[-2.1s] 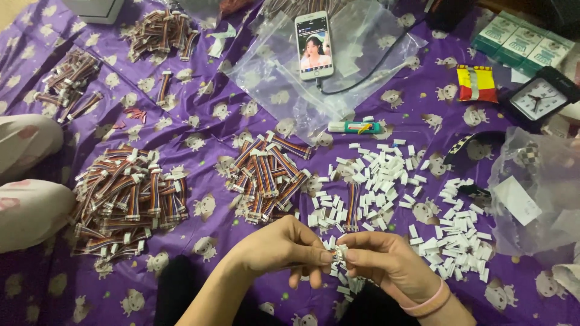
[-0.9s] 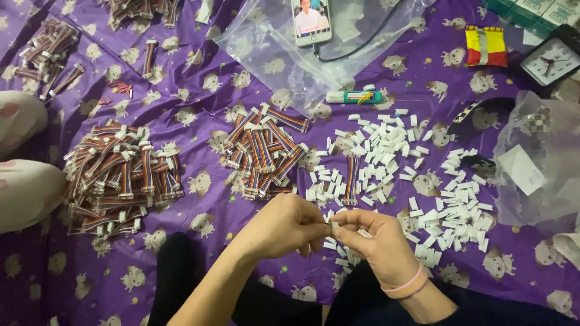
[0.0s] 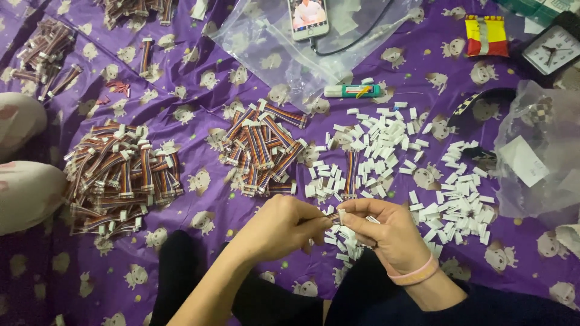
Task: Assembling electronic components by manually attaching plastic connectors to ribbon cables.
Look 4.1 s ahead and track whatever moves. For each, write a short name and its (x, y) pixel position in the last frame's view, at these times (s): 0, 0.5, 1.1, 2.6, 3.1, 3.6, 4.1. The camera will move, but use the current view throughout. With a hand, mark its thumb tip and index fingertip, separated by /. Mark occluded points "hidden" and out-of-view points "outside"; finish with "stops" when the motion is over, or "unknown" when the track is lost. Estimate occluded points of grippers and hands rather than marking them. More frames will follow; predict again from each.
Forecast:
multicolored ribbon cable: (350, 174) (350, 174) (350, 174) (362, 172) (343, 179) (336, 192) (345, 233)
left hand: (326, 227)/(320, 241) (325, 226)/(318, 241) (329, 226)/(324, 239) (356, 166)/(353, 168) (352, 180)/(362, 186) (327, 164)/(345, 161) (366, 212)/(370, 225)
right hand: (346, 219)/(339, 211) (340, 223)/(334, 214) (342, 222)/(334, 213) (363, 200)/(353, 201) (348, 211)/(359, 232) (343, 222)/(337, 227) (375, 189)/(379, 216)

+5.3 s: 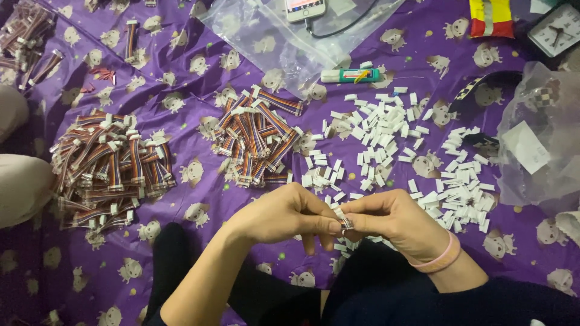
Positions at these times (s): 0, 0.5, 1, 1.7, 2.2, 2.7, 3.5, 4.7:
multicolored ribbon cable: (335, 226) (334, 220) (332, 217) (332, 216) (330, 216) (328, 208) (320, 214) (332, 208)
left hand: (338, 231)/(341, 232) (333, 221)/(335, 226) (333, 221)/(331, 229) (328, 219)/(329, 228) (326, 220)/(327, 227) (328, 214)/(328, 225) (331, 203)/(330, 216) (334, 208)/(333, 218)
right hand: (346, 221)/(338, 209) (357, 213)/(346, 205) (355, 214)/(347, 203) (352, 212)/(344, 205) (347, 214)/(341, 206) (342, 208)/(341, 201) (349, 208)/(339, 201) (342, 208)/(338, 203)

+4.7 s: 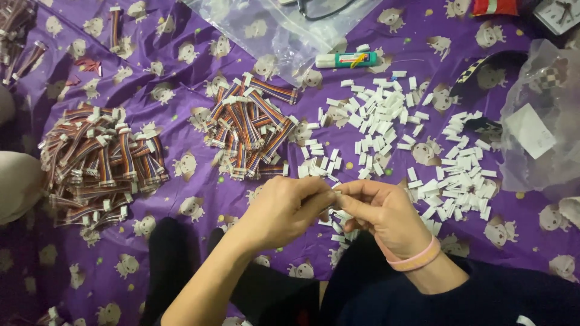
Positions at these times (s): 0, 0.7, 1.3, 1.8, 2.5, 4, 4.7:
pile of white plastic connectors: (397, 148) (397, 148) (397, 148) (397, 148) (397, 148) (407, 145) (403, 136)
left hand: (328, 199)/(327, 210) (324, 197)/(322, 208) (322, 201)/(316, 203) (320, 198)/(320, 205) (356, 196)/(326, 147) (441, 191)/(453, 167) (404, 202)/(377, 128)
right hand: (337, 198)/(333, 193) (334, 195)/(331, 190) (341, 200)/(333, 193) (338, 199)/(332, 190) (502, 194)/(499, 189) (452, 256)/(490, 175) (412, 230)/(436, 142)

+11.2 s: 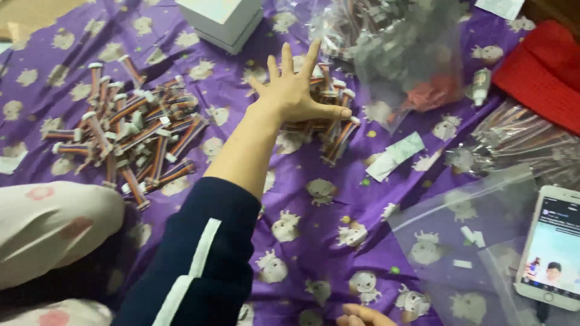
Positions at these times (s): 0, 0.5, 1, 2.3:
bunch of ribbon cables: (308, 109) (321, 144) (365, 243) outside
clear plastic zip bag: (489, 254) (534, 254) outside outside
left hand: (343, 122)/(318, 46) (367, 167)/(347, 104) (401, 293)/(409, 235) outside

